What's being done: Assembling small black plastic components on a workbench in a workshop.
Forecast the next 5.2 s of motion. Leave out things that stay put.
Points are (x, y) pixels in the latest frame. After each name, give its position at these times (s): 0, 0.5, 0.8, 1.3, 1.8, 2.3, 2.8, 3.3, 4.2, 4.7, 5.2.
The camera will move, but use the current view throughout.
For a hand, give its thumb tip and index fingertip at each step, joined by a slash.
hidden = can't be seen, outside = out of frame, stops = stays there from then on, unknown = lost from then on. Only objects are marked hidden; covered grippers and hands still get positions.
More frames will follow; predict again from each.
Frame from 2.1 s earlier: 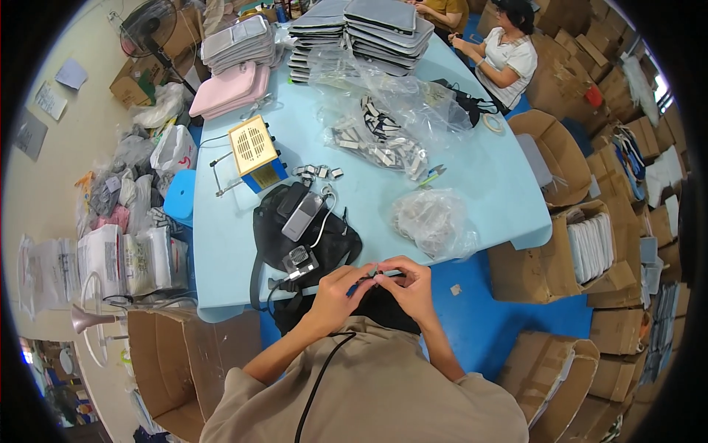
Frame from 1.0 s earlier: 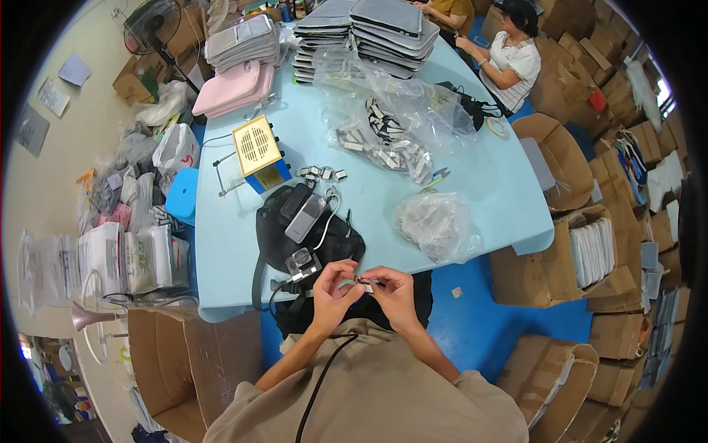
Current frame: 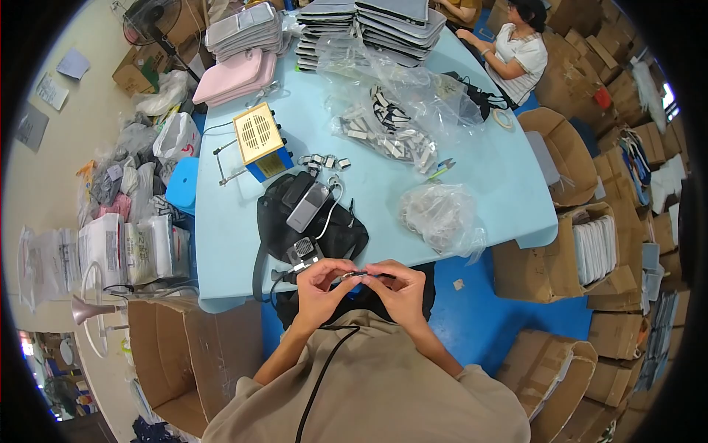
short grey-black strap with metal ring: (360, 274) (357, 272) (357, 272) (233, 206) (216, 173) (221, 172) (221, 173) (220, 173) (222, 173) (221, 190) (290, 238)
left hand: (356, 281)/(352, 269) (352, 278)/(352, 262) (354, 278)/(354, 265) (233, 210)/(231, 204) (215, 170)/(215, 172) (220, 170)/(220, 172) (219, 170)/(219, 171) (220, 171)/(220, 172) (220, 170)/(220, 171) (220, 190)/(222, 186) (284, 237)/(285, 228)
right hand: (366, 279)/(367, 266) (363, 279)/(365, 268) (364, 280)/(368, 271) (377, 272)/(382, 266) (363, 264)/(364, 261) (364, 261)/(364, 258) (363, 261)/(363, 258) (363, 261)/(362, 258) (364, 260)/(363, 258) (352, 262)/(351, 259) (309, 253)/(308, 239)

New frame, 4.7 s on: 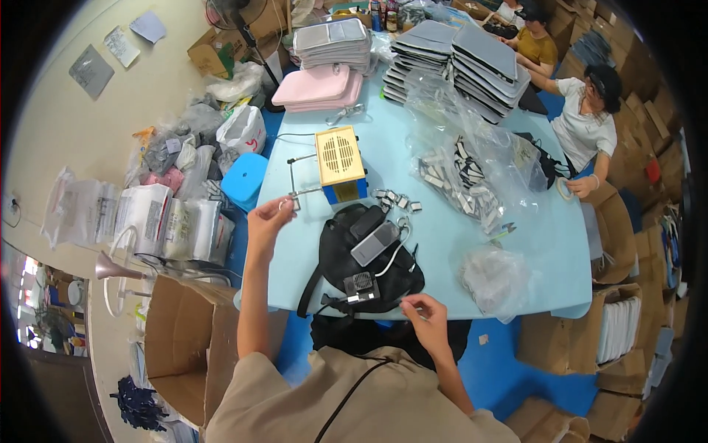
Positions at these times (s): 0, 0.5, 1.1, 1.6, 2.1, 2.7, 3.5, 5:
short grey-black strap with metal ring: (290, 204) (356, 273) (373, 285) (375, 290) (374, 291) (373, 296) (402, 279) hidden
left hand: (290, 204)/(291, 199) (351, 271)/(353, 262) (368, 286)/(368, 277) (372, 290)/(373, 282) (373, 292)/(376, 286) (378, 296)/(380, 291) (406, 282)/(407, 277) (447, 237)/(445, 236)
right hand: (404, 305)/(404, 301) (374, 294)/(375, 280) (375, 296)/(381, 284) (380, 297)/(388, 287) (380, 300)/(388, 290) (381, 302)/(388, 293) (430, 309)/(435, 306) (495, 295)/(495, 293)

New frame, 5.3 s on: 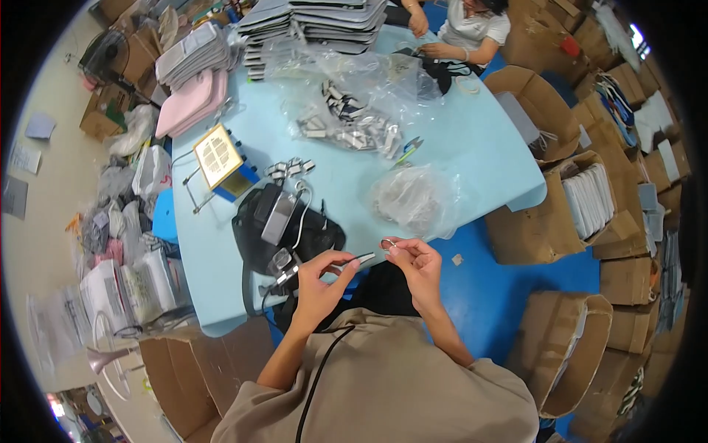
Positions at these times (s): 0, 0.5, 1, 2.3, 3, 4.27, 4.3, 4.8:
short grey-black strap: (363, 258) (344, 272) (344, 283) (339, 283) (324, 277) (191, 195) stops
small metal ring: (387, 244) (352, 267) (345, 278) (327, 283) (314, 275) hidden hidden hidden
left hand: (355, 263)/(353, 258) (346, 276)/(343, 270) (345, 294)/(342, 272) (335, 289)/(334, 277) (325, 281)/(323, 273) (187, 194)/(189, 194) stops
right hand: (393, 250)/(393, 245) (358, 272)/(359, 267) (347, 288)/(349, 280) (344, 291)/(341, 282) (334, 282)/(331, 274) (337, 260)/(335, 257) stops

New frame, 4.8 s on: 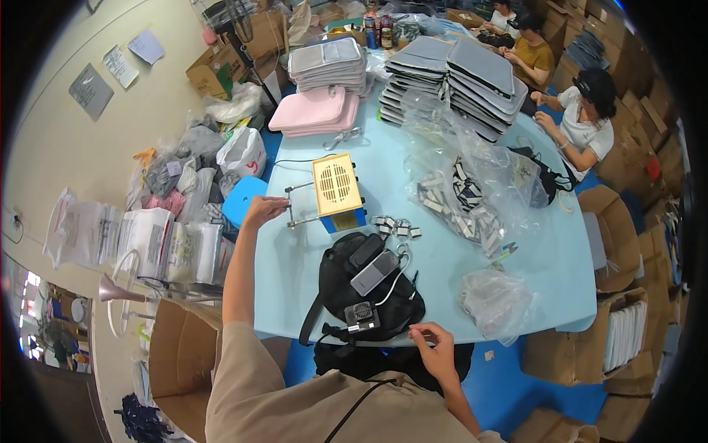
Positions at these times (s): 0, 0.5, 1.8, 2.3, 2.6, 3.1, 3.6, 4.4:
short grey-black strap: (288, 204) (288, 204) (290, 211) (277, 226) (314, 280) (360, 324) (368, 332) (373, 334)
small metal ring: hidden hidden hidden hidden (304, 277) (350, 321) (357, 329) (363, 332)
left hand: (286, 202)/(286, 201) (285, 203)/(284, 202) (287, 210)/(287, 208) (277, 226)/(274, 219) (310, 283)/(307, 272) (352, 326)/(346, 315) (361, 333)/(354, 324) (370, 336)/(367, 324)
right hand: (414, 332)/(412, 328) (414, 331)/(411, 327) (414, 332)/(412, 328) (410, 336)/(407, 333) (389, 336)/(387, 331) (363, 339)/(375, 318) (370, 340)/(380, 323) (377, 342)/(389, 329)

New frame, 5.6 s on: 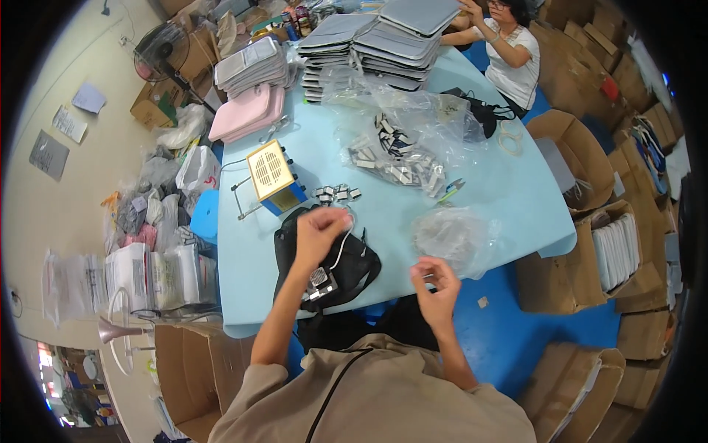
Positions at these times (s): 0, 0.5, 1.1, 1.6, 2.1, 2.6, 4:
short grey-black strap: hidden hidden (399, 144) (413, 246) (425, 291) (385, 300) (369, 295)
small metal ring: hidden hidden hidden (462, 250) (439, 290) (399, 298) (362, 291)
left hand: (346, 220)/(347, 215) (391, 156)/(390, 152) (402, 150)/(398, 147) (404, 252)/(402, 248) (420, 294)/(418, 288) (376, 305)/(376, 295) (365, 294)/(366, 274)
right hand: (414, 270)/(420, 261) (445, 246)/(448, 231) (435, 247)/(435, 239) (467, 254)/(466, 252) (448, 286)/(444, 281) (405, 293)/(397, 291) (373, 297)/(371, 288)

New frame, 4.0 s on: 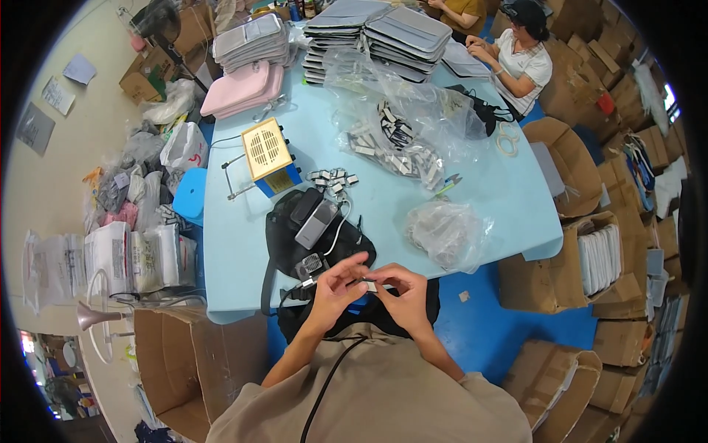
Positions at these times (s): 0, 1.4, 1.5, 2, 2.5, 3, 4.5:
short grey-black strap: (368, 285) (361, 294) (358, 293) (240, 212) (227, 187) stops
small metal ring: (362, 280) (351, 292) (349, 291) hidden hidden hidden hidden
left hand: (365, 283)/(366, 263) (357, 298)/(360, 287) (356, 300)/(358, 288) (237, 213)/(237, 207) (223, 184)/(223, 184) stops

